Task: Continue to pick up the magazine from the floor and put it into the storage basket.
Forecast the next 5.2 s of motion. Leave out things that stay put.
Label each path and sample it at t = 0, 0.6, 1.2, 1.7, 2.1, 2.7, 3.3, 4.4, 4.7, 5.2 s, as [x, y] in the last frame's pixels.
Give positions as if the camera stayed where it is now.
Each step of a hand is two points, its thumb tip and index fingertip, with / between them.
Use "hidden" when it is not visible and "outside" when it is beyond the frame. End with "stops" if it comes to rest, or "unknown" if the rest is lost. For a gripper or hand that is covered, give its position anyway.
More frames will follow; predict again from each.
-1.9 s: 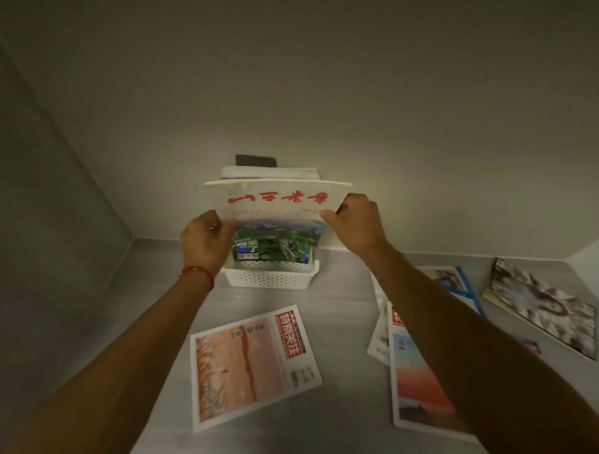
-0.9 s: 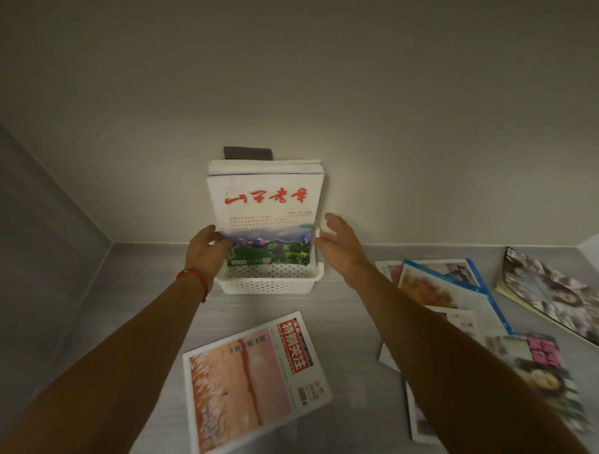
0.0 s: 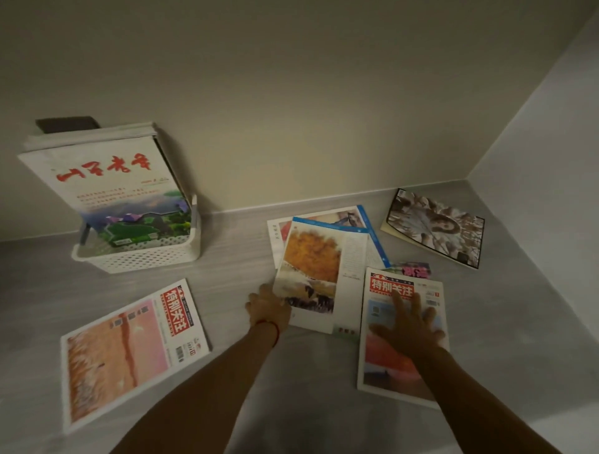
white magazine with autumn forest cover: [325, 276] [267, 261] [168, 254] [93, 192] [115, 203] [115, 190] stops
white magazine with purple cover: [332, 218] [332, 218] [332, 218] [332, 218] [332, 218] [332, 218] [332, 218] [319, 257] stops
red-titled magazine with orange-pink cover: [131, 348] [131, 348] [131, 348] [131, 348] [131, 348] [131, 348] [179, 350] [219, 350] [228, 354] [228, 354]
left hand: [286, 302]/[269, 289] [222, 260]/[234, 254] [85, 234]/[95, 234] [5, 187]/[19, 188] [47, 193]/[55, 199] [69, 262]/[69, 252] [189, 364]/[181, 317] [264, 314]/[260, 293] [281, 319]/[275, 292] [272, 271]/[269, 245]
right hand: [370, 327]/[395, 289] [307, 286]/[299, 266] [214, 209]/[209, 210] [122, 149]/[139, 154] [145, 164]/[158, 170] [175, 239]/[168, 234] [280, 306]/[284, 281] [322, 247]/[321, 250] [311, 319]/[303, 282] [306, 309]/[299, 281]

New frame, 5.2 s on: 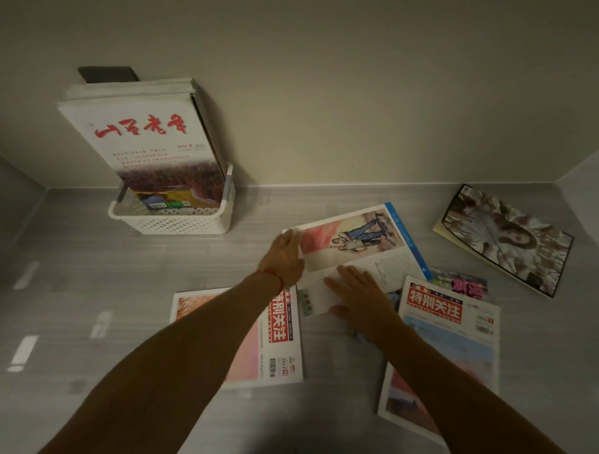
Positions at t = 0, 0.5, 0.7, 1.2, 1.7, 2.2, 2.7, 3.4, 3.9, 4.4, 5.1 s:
white magazine with purple cover: [356, 257] [360, 258] [353, 259] [334, 209] [207, 191] [169, 164] [191, 170] [190, 129] stops
red-titled magazine with orange-pink cover: [251, 342] [251, 342] [251, 342] [251, 342] [251, 342] [251, 342] [251, 342] [239, 336] [251, 325] [162, 211] [152, 173]
left hand: [300, 259]/[302, 231] [303, 239]/[297, 224] [303, 239]/[294, 233] [260, 160]/[284, 179] [107, 181]/[116, 171] [72, 147]/[74, 145] [116, 160]/[101, 154] [239, 337]/[241, 297] [225, 292]/[234, 288] [89, 205]/[108, 199] [104, 174]/[112, 180]
right hand: [331, 308]/[328, 275] [338, 311]/[336, 275] [346, 317]/[343, 278] [371, 212]/[371, 208] [223, 165]/[227, 162] [169, 133]/[186, 134] [195, 147]/[202, 139] [347, 321]/[349, 304] [310, 327]/[317, 315] [213, 193]/[209, 190] [174, 152]/[179, 159]

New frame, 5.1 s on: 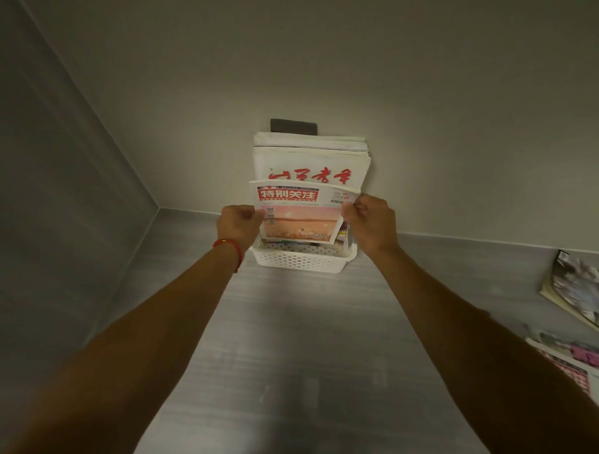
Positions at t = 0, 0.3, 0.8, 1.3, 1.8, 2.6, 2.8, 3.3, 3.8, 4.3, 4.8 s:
red-titled magazine with orange-pink cover: [301, 213] [301, 212] [303, 209] [301, 196] [301, 196] [301, 196] [301, 196] [301, 196] hidden hidden hidden
red-titled magazine with blue-red cover: [569, 370] [569, 370] [569, 370] outside outside [403, 349] [350, 263] [298, 217] [301, 208] [296, 208] [296, 208]
colorful magazine with pink title: [566, 344] [566, 344] [566, 344] [566, 344] [566, 344] [566, 344] [566, 344] [566, 344] [566, 344] [577, 384] [570, 381]
left hand: [264, 210]/[266, 216] [266, 211]/[267, 213] [290, 248]/[285, 226] [476, 400]/[487, 377] [547, 441]/[535, 414] [345, 331]/[359, 323] [291, 263]/[300, 247] [256, 216]/[260, 217] [275, 227]/[273, 209] [410, 348]/[420, 326] [508, 407]/[492, 367]
right hand: [346, 201]/[343, 207] [340, 205]/[337, 198] [383, 273]/[376, 256] [594, 432]/outside outside [428, 359]/[424, 351] [389, 274]/[385, 264] [341, 213]/[341, 214] [335, 227]/[340, 207] [519, 360]/[533, 345] [585, 403]/outside

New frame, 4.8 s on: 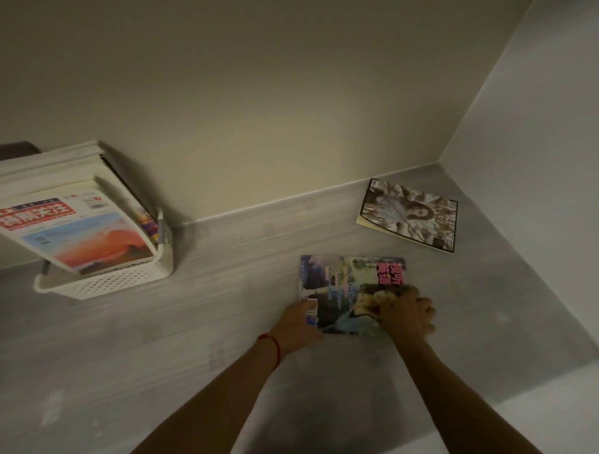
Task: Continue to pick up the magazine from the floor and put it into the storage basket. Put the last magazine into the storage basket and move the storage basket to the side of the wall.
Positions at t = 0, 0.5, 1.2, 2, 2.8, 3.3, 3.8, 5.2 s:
colorful magazine with pink title: [354, 294] [306, 334] [164, 333] [41, 223] [88, 231] [65, 219] stops
black-bordered magazine with woman portrait: [409, 213] [409, 213] [409, 213] [409, 213] [409, 213] [409, 213] [384, 228] [103, 238]
left hand: [322, 334]/[316, 305] [252, 352]/[249, 333] [115, 353]/[78, 324] outside [42, 281]/[25, 262] [296, 318]/[299, 279] [305, 304]/[302, 279] outside/[18, 262]
right hand: [384, 303]/[407, 296] [347, 318]/[366, 313] [199, 302]/[189, 294] [87, 211]/[86, 215] [188, 254]/[183, 245] [377, 257]/[387, 238] [379, 275]/[376, 247] [128, 241]/[127, 238]

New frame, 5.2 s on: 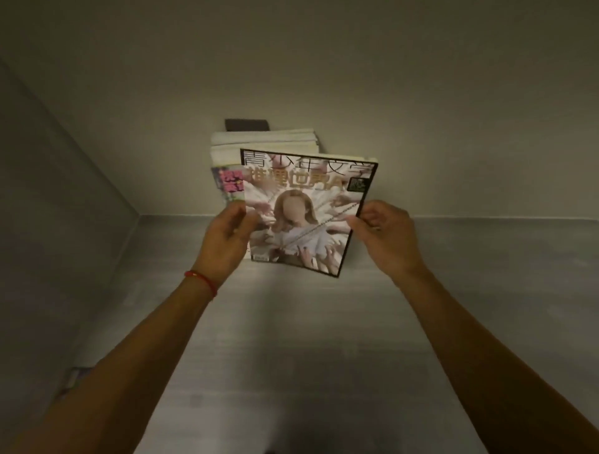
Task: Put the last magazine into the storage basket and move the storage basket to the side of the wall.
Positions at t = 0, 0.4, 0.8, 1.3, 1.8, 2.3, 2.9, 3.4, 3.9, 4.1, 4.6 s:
black-bordered magazine with woman portrait: [301, 212] [267, 204] [268, 208] [271, 208] [267, 223] [187, 310] [44, 403] [54, 387] [44, 391] stops
white perforated storage basket: [274, 247] [274, 247] [274, 247] [276, 249] [273, 267] [207, 350] [91, 427] [95, 418] [80, 424] [83, 421] [85, 420]
stack of white-edged magazines: [264, 138] [264, 138] [264, 138] [273, 140] [260, 153] [148, 240] outside outside outside stops
left hand: [255, 214]/[262, 215] [224, 204]/[226, 209] [238, 211]/[225, 210] [247, 219]/[243, 206] [239, 239]/[227, 221] [155, 346]/[124, 326] outside outside outside outside outside
right hand: [349, 220]/[352, 218] [305, 196]/[305, 202] [294, 215]/[305, 200] [287, 215]/[306, 197] [280, 226]/[298, 210] [203, 307]/[216, 275] [56, 386]/[61, 344] [77, 359]/[110, 315] [89, 334]/[84, 332] [95, 333]/[95, 321] [113, 341]/[117, 326]

